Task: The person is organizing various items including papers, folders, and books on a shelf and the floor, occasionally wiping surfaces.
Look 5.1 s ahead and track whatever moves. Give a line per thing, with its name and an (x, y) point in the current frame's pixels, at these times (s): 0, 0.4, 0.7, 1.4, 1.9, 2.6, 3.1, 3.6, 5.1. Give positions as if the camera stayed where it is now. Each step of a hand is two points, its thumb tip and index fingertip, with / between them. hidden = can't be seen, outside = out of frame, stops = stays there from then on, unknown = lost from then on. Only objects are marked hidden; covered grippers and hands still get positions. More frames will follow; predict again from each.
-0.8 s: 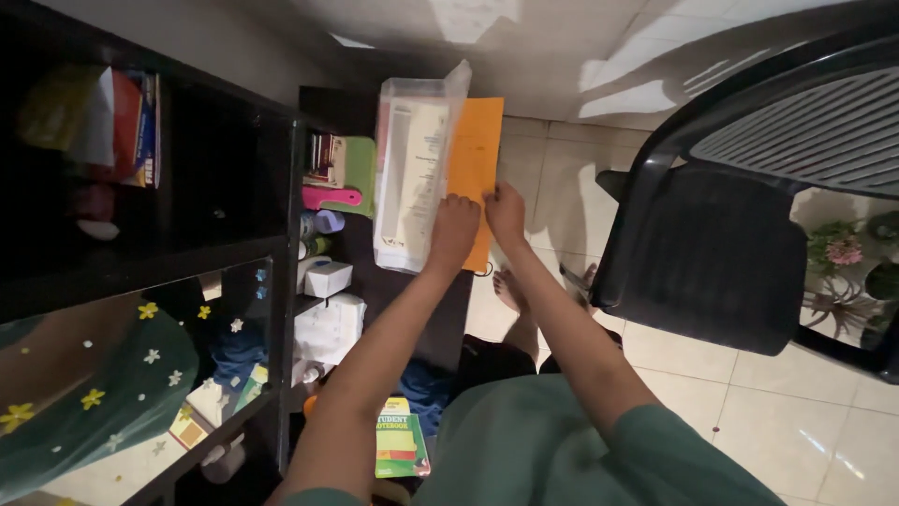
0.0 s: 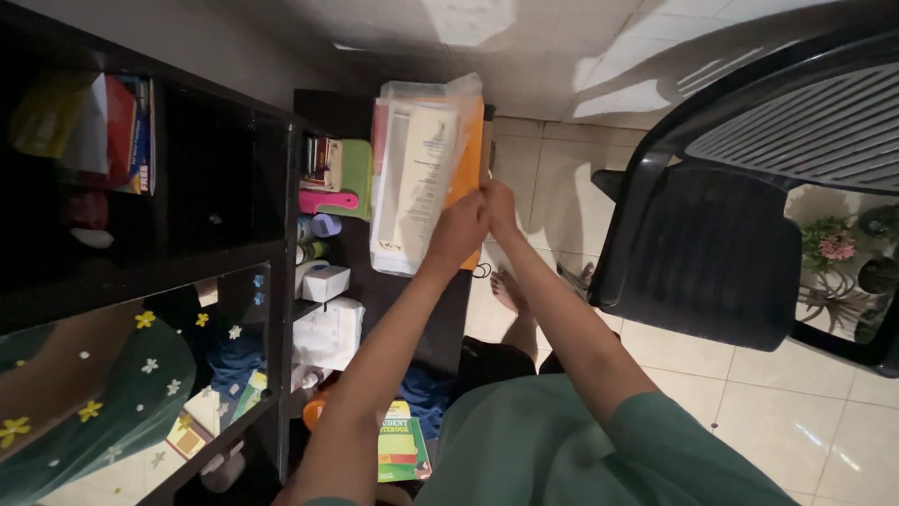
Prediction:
clear plastic document case with certificate: (426, 174) (437, 179) (437, 183) (439, 192) (431, 178) (409, 177) (407, 175) (409, 172) (409, 162)
orange paper folder: (469, 169) (469, 110) (463, 110) (461, 113) (449, 100) (462, 180) stops
left hand: (486, 211)/(484, 212) (501, 217)/(511, 212) (434, 233)/(432, 223) (430, 275)/(428, 273) (431, 264)/(430, 266) (386, 266)/(385, 263) (377, 265)/(376, 262) (391, 261)/(387, 256) (395, 256)/(394, 254)
right hand: (476, 186)/(475, 192) (491, 195)/(501, 194) (470, 185)/(473, 187) (477, 190)/(480, 190) (486, 183)/(485, 167) (473, 195)/(462, 177) (466, 208)/(463, 193) (469, 208)/(472, 198) (460, 226)/(464, 217)

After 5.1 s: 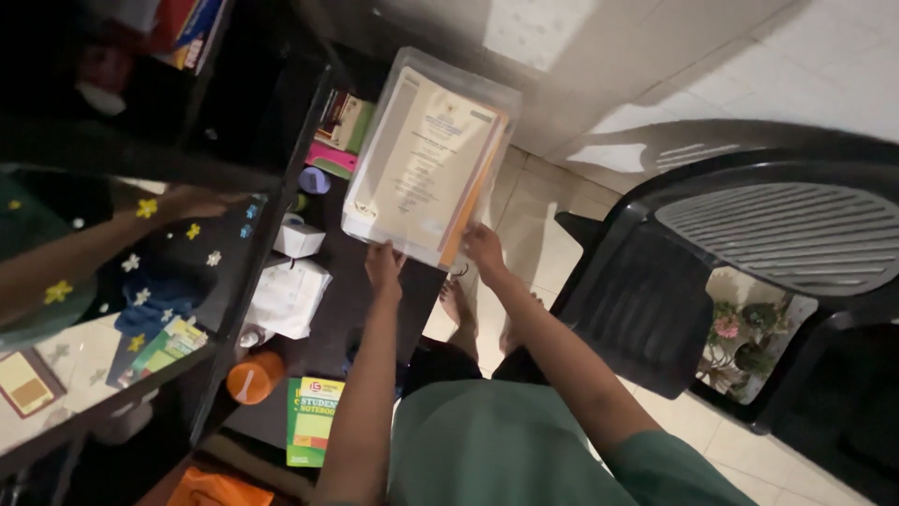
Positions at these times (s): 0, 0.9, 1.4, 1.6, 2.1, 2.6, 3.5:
clear plastic document case with certificate: (431, 157) (416, 168) (416, 168) (416, 168) (416, 168) (416, 168) hidden
blue cloth: (384, 392) (384, 392) (363, 417) (356, 406) (393, 292) (389, 352) (447, 493)
left hand: (390, 244)/(386, 242) (437, 414)/(435, 406) outside outside outside outside/(560, 505) outside
right hand: (464, 232)/(465, 226) (572, 377)/(568, 365) (406, 430)/(367, 423) (382, 421)/(356, 413) (380, 308)/(374, 285) (401, 368)/(389, 354) outside

